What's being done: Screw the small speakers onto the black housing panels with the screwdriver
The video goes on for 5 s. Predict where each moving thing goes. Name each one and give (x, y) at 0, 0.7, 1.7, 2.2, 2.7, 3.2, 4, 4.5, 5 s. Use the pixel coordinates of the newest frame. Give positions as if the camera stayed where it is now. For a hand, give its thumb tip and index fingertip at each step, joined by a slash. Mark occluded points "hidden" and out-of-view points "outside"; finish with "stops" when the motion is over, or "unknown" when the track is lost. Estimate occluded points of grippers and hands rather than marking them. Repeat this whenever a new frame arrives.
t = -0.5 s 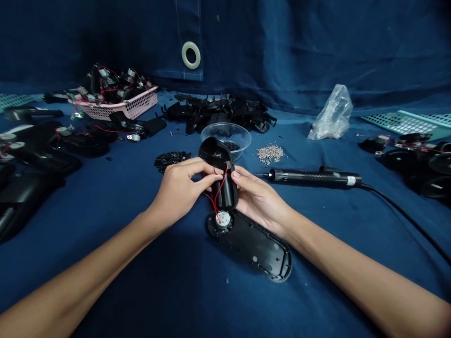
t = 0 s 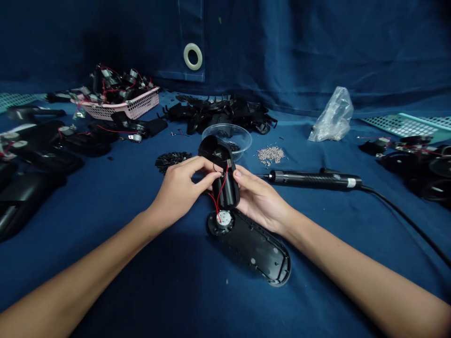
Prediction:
curved black plastic housing: (221, 171) (221, 171) (223, 169) (223, 169) (225, 168) (226, 169) (225, 163) (224, 161) (220, 163)
left hand: (219, 174)/(219, 174) (220, 178)/(223, 180) (219, 176)/(221, 175) (221, 175)/(218, 178) (208, 169)/(202, 161) (224, 181)/(220, 158) (216, 173)/(211, 155) (215, 170)/(211, 148) (215, 163)/(213, 152)
right hand: (234, 173)/(226, 168) (235, 176)/(229, 167) (236, 174)/(230, 163) (237, 176)/(231, 164) (238, 175)/(229, 163) (234, 180)/(227, 164) (231, 182)/(230, 155) (222, 182)/(219, 168) (224, 182)/(228, 170)

